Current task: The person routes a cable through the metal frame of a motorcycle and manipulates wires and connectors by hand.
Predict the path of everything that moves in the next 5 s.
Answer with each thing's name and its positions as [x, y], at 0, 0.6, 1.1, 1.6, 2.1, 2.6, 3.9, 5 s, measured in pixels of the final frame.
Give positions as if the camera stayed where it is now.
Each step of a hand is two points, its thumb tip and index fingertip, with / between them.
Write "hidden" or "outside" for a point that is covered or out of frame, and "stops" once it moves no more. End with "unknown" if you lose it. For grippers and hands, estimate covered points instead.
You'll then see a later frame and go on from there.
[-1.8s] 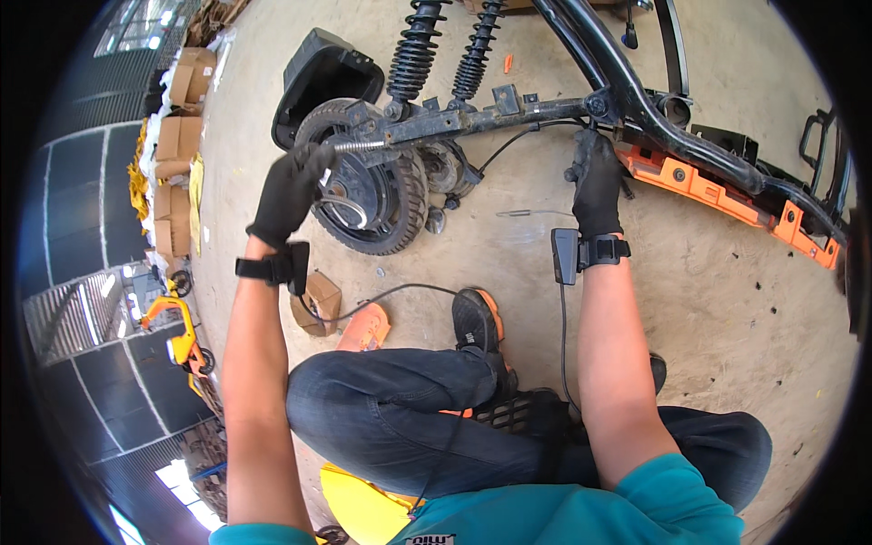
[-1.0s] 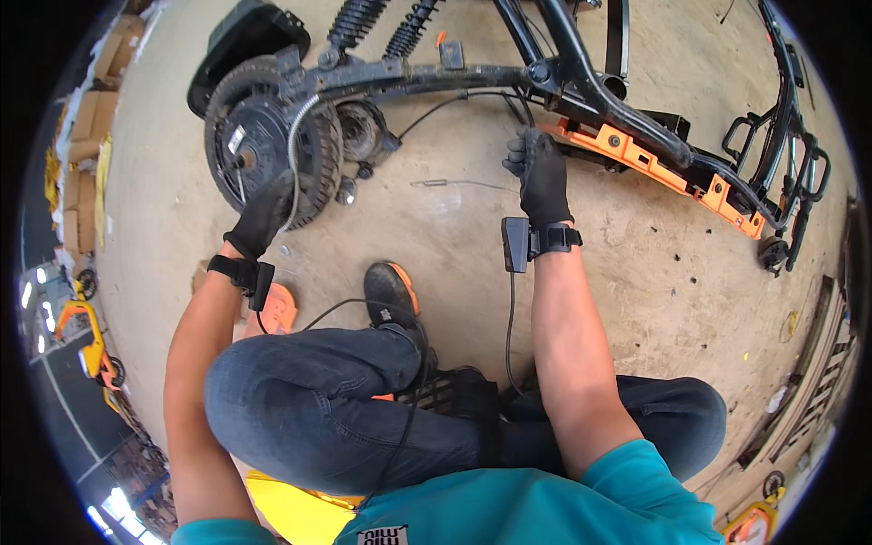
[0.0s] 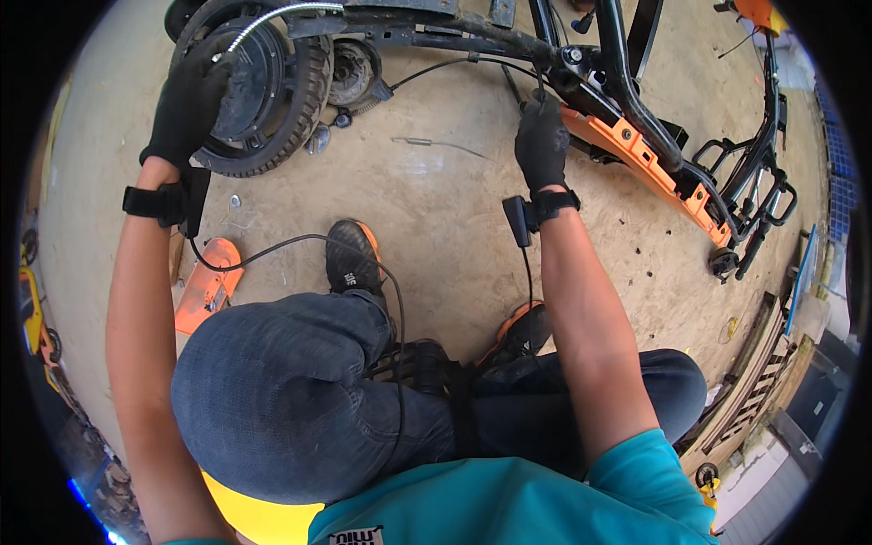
black motor cable with silver coiled sheath: [243, 35] [264, 38] [288, 65] [299, 45] [298, 67] [286, 69] [292, 99] [280, 78]
left hand: [231, 62]/[237, 37] [246, 73]/[249, 44] [283, 121]/[279, 100] [421, 109]/[433, 82] [527, 141]/[515, 126] [556, 83]/[558, 82] [531, 86]/[532, 87] [526, 86]/[518, 100]
right hand: [527, 103]/[535, 96] [551, 130]/[556, 129] [536, 143]/[543, 123] [546, 125]/[540, 144] [555, 134]/[552, 150] [551, 139]/[551, 138] [519, 160]/[518, 172] [524, 139]/[536, 146]

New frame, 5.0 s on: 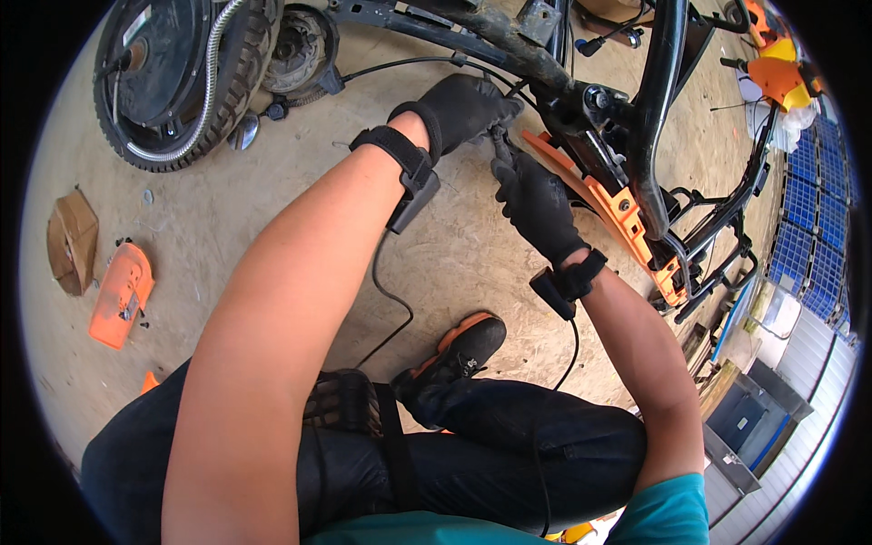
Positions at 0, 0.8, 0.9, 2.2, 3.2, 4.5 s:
black motor cable with silver coiled sheath: [214, 48] [208, 47] [210, 46] [205, 36] [208, 39] [206, 32]
left hand: [518, 109]/[501, 121] [504, 116]/[503, 105] [503, 115]/[503, 104] [548, 99]/[544, 91] [547, 106]/[546, 108] [530, 130]/[532, 120]
right hand: [497, 170]/[507, 178] [521, 154]/[501, 154] [520, 156]/[500, 153] [526, 182]/[517, 187] [528, 187]/[517, 197] [511, 210]/[498, 202]

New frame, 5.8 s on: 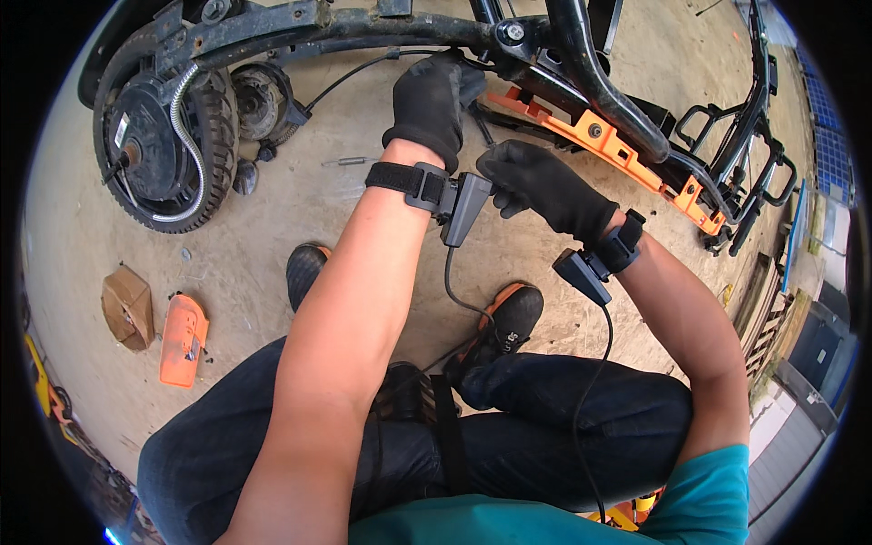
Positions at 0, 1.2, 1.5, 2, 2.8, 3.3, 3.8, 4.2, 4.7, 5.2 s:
black motor cable with silver coiled sheath: [176, 116] [180, 123] [184, 102] [183, 77] [184, 110] [156, 79] [164, 63] [161, 52] [164, 70] [158, 71]
left hand: [462, 57]/[468, 49] [426, 126]/[410, 124] [189, 143]/[185, 149] [163, 98]/[171, 101] [157, 136]/[182, 128] [129, 104]/[151, 83] [143, 78]/[157, 64] [135, 67]/[150, 52] [134, 86]/[146, 76] [128, 86]/[136, 92]
right hand: [489, 162]/[485, 175] [466, 169]/[469, 180] [466, 169]/[473, 181] [471, 186]/[482, 199] [504, 72]/[478, 64] [497, 57]/[492, 50] [499, 64]/[494, 50] [489, 51]/[486, 39] [476, 38]/[475, 29] [499, 45]/[495, 27]

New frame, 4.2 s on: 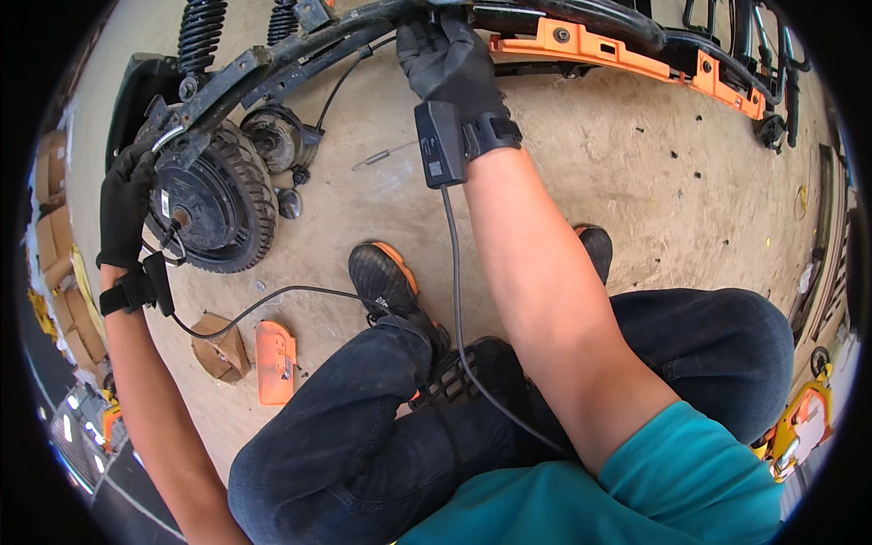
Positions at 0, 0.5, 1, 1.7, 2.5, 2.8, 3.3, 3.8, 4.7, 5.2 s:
black motor cable with silver coiled sheath: [163, 140] [171, 152] [166, 154] [169, 150] [176, 142] [172, 132] [175, 133] [188, 145] [188, 135] [183, 163]
left hand: [150, 158]/[158, 143] [155, 172]/[162, 162] [149, 174]/[159, 176] [154, 167]/[164, 151] [162, 154]/[173, 145] [167, 130]/[179, 117] [166, 131]/[175, 135] [188, 153]/[195, 152] [201, 129]/[204, 126] [176, 185]/[189, 186]
right hand: [445, 16]/[437, 8] [421, 11]/[419, 4] [444, 7]/outside [466, 44]/[461, 38] [453, 9]/outside outside outside outside [439, 9]/[428, 7] [425, 15]/[411, 15]

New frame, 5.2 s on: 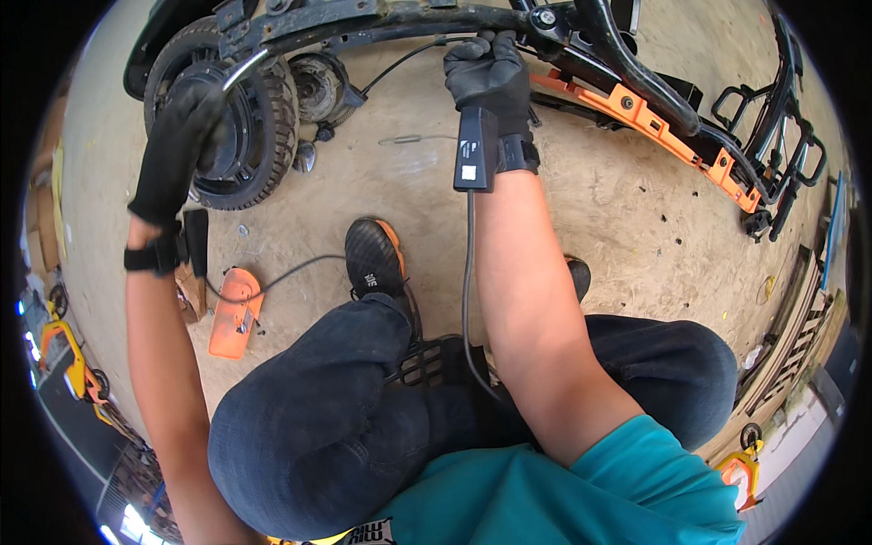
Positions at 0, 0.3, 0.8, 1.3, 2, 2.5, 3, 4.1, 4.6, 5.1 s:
black motor cable with silver coiled sheath: [237, 74] [244, 56] [211, 100] [204, 99] [208, 97] [207, 101] [206, 105] [206, 105] [210, 103] [212, 99]
left hand: [218, 95]/[227, 101] [227, 64]/[234, 56] [417, 135]/[430, 122] [515, 47]/[524, 41] [531, 52]/[533, 40] [544, 38]/[548, 44] [547, 42]/[543, 49] [512, 36]/[513, 28] [521, 33]/[524, 22] [518, 32]/[527, 29]
right hand: [512, 29]/[500, 24] [510, 30]/[506, 25] [512, 85]/[498, 83] [674, 81]/[667, 65] [674, 68]/[666, 74] stops

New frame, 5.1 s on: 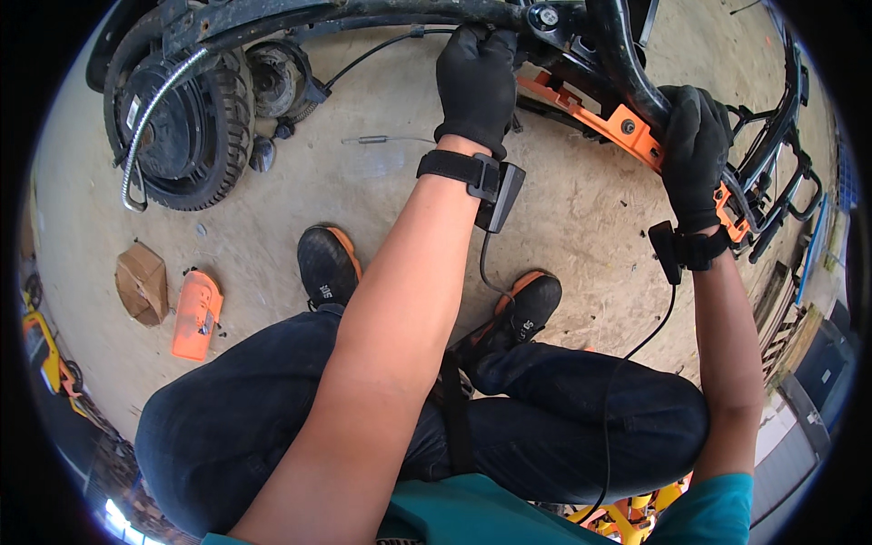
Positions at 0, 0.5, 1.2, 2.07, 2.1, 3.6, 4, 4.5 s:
left hand: [509, 28]/[520, 25] [497, 28]/[504, 18] [507, 36]/[504, 31] [507, 39]/[502, 45] [509, 37]/[503, 44] [503, 35]/[506, 26] [513, 39]/[504, 42] [507, 33]/[522, 34]

